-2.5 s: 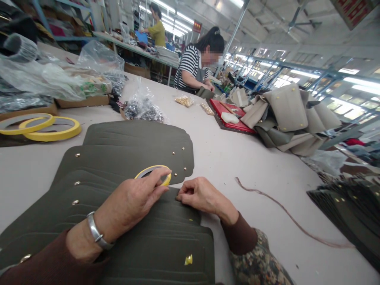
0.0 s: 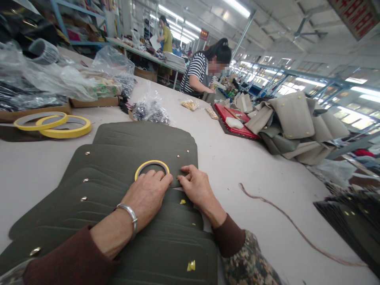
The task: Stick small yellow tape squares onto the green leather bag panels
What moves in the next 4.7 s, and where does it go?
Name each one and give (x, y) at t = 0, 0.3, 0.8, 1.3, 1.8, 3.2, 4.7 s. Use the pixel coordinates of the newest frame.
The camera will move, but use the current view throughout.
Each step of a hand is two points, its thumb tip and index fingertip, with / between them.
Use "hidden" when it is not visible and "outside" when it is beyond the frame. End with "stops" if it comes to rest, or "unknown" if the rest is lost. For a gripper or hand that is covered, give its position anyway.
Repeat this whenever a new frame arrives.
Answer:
yellow tape roll: (152, 173) (151, 172) (154, 170) (158, 175) (156, 173) (143, 169) (155, 174)
small yellow tape square: hidden hidden hidden hidden (174, 181) (183, 187) (181, 193)
green leather bag panel: (131, 165) (130, 166) (131, 173) (131, 175) (131, 175) (131, 175) hidden
green leather bag panel: (144, 145) (144, 145) (144, 145) (144, 145) (144, 145) (138, 172) (134, 177)
left hand: (166, 185)/(168, 187) (166, 184)/(169, 187) (165, 181)/(171, 180) (170, 185)/(175, 170) (169, 181)/(169, 185) (160, 181)/(160, 184) (167, 185)/(172, 179)
right hand: (181, 176)/(180, 174) (182, 180)/(179, 183) (179, 189)/(177, 193) (178, 183)/(171, 182) (179, 183)/(175, 184) (184, 188)/(182, 190) (184, 188)/(179, 189)

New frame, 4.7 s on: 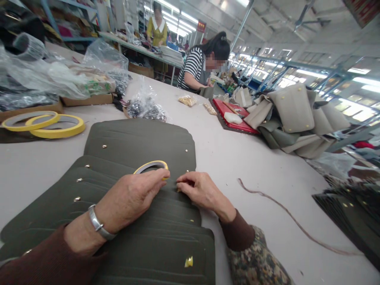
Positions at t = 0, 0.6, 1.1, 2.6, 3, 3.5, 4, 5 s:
yellow tape roll: (151, 173) (156, 174) (160, 171) (145, 165) (145, 171) (143, 176) (149, 170) (165, 171)
small yellow tape square: hidden hidden hidden (187, 180) (184, 185) (186, 189) (188, 194) (188, 194)
green leather bag panel: (140, 148) (140, 148) (140, 148) (140, 157) (139, 164) (141, 171) (139, 175) (139, 175)
left hand: (163, 183)/(168, 177) (167, 184)/(170, 177) (169, 178)/(169, 182) (161, 176)/(160, 179) (161, 182)/(160, 187) (162, 186)/(159, 192) (167, 176)/(164, 182) (178, 179)/(181, 167)
right hand: (181, 186)/(177, 187) (176, 183)/(171, 185) (182, 172)/(182, 175) (188, 179)/(187, 182) (187, 185)/(186, 187) (188, 196)/(186, 194) (192, 185)/(187, 180) (185, 178)/(180, 178)

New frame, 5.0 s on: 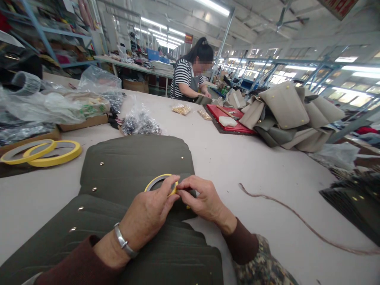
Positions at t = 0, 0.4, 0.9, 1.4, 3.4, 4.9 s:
yellow tape roll: (161, 187) (160, 186) (158, 183) (158, 184) (161, 181) (155, 180)
small yellow tape square: hidden hidden (187, 181) hidden hidden (186, 214)
left hand: (175, 194)/(178, 180) (175, 190)/(174, 196) (170, 195)/(174, 198) (169, 196)/(174, 198) (171, 190)/(173, 191) (172, 188)/(171, 191)
right hand: (182, 192)/(177, 192) (185, 190)/(180, 192) (189, 181)/(189, 184) (187, 180)/(186, 178) (180, 190)/(177, 192) (188, 179)/(187, 180)

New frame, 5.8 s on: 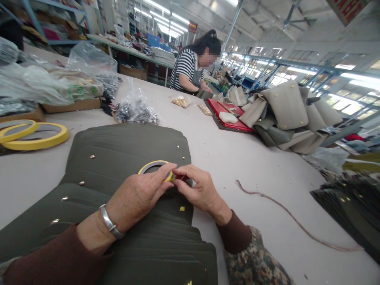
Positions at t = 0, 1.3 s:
left hand: (169, 182)/(175, 167) (164, 182)/(164, 185)
right hand: (178, 180)/(172, 176) (183, 172)/(181, 175)

